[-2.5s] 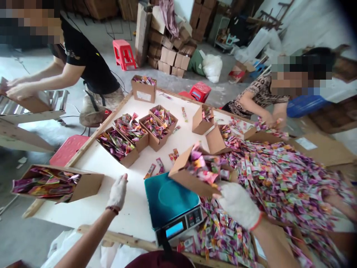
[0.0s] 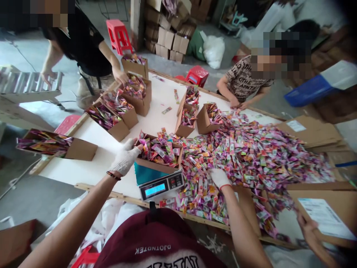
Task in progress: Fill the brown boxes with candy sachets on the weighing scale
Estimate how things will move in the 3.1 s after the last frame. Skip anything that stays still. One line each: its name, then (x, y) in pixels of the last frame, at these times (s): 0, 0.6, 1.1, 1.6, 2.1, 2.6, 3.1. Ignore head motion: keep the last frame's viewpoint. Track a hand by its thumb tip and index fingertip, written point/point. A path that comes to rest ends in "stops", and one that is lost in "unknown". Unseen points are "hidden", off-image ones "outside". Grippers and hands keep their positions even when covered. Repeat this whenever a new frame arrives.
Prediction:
brown cardboard box of candy sachets: (159, 154) (157, 158) (153, 106) (148, 104) stops
brown cardboard box of candy sachets: (186, 121) (186, 121) (186, 121) (185, 121) (167, 147) (156, 156) (156, 156)
left hand: (144, 146)/(142, 141) (124, 151)/(125, 148) (108, 185)/(109, 181) (111, 175)/(114, 176) (122, 164)/(124, 162) (117, 181)/(120, 178) (122, 179)/(124, 176)
right hand: (208, 171)/(207, 174) (166, 172)/(167, 168) (145, 108)/(149, 106) (180, 123)/(183, 121) (179, 158)/(177, 157) (193, 167)/(199, 156) (207, 171)/(202, 166)

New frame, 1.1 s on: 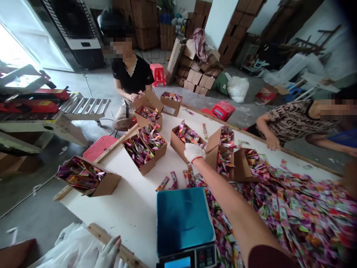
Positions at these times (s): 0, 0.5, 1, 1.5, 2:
brown cardboard box of candy sachets: (187, 143) (180, 138) stops
brown cardboard box of candy sachets: (221, 160) (220, 164) (205, 206) (192, 219) (192, 219)
left hand: (125, 243)/(125, 230) (131, 227)/(132, 224) (151, 225)/(150, 213) (144, 260)/(143, 242) (149, 256)/(148, 239)
right hand: (182, 148)/(185, 146) (216, 167)/(218, 165) (226, 235)/(220, 228) (232, 237)/(240, 220) (254, 250)/(243, 238)

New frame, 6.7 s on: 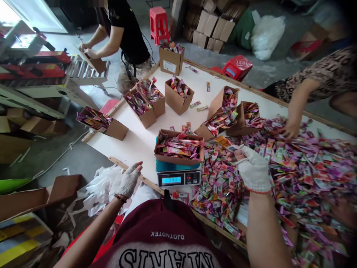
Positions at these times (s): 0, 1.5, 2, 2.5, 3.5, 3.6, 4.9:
brown cardboard box of candy sachets: (180, 147) (181, 117) (174, 105) stops
brown cardboard box of candy sachets: (218, 125) (218, 125) (218, 125) (218, 129) (191, 150) stops
left hand: (142, 165)/(143, 162) (137, 144)/(141, 146) (135, 145)/(139, 148) (146, 149)/(147, 150) (150, 154)/(152, 151) (148, 155)/(150, 153) (150, 159)/(152, 157)
right hand: (234, 151)/(229, 148) (185, 125)/(186, 125) (184, 109)/(190, 103) (215, 120)/(219, 119) (216, 163)/(225, 146) (220, 164)/(240, 143) (255, 166)/(252, 165)

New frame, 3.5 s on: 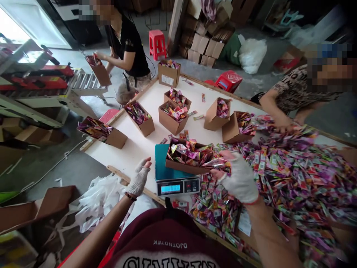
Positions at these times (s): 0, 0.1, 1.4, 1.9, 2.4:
left hand: (151, 161)/(152, 159) (149, 163)/(150, 161) (150, 167)/(151, 165) stops
right hand: (213, 169)/(220, 152) (218, 170)/(235, 150) (250, 172)/(247, 171) (218, 157)/(217, 154) (212, 184)/(215, 186)

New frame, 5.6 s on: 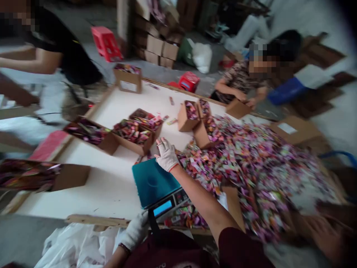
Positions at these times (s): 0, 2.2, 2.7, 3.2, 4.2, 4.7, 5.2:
brown cardboard box of candy sachets: (233, 205) (233, 205) (233, 205) (233, 205) (165, 175) (117, 186) (104, 193)
brown cardboard box of candy sachets: hidden hidden hidden (256, 228) (256, 228) (228, 199) (203, 174)
right hand: (158, 155)/(160, 143) (209, 175)/(204, 163) (197, 173)/(197, 174) (231, 179)/(229, 176) (222, 170)/(219, 169) unknown

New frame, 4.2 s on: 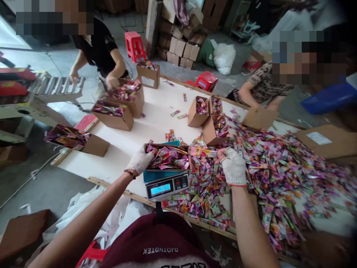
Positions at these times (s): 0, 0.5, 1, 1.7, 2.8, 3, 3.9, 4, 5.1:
brown cardboard box of candy sachets: (167, 159) (126, 156) (116, 160) (102, 166) (97, 165) stops
brown cardboard box of candy sachets: (245, 208) (220, 179) (199, 156) (166, 148) (167, 149) (169, 150) (144, 116) stops
brown cardboard box of candy sachets: (198, 111) (198, 111) (198, 111) (198, 111) (198, 111) (198, 111) (198, 111) (195, 110) (166, 153)
left hand: (154, 151)/(152, 149) (111, 150)/(108, 155) unknown

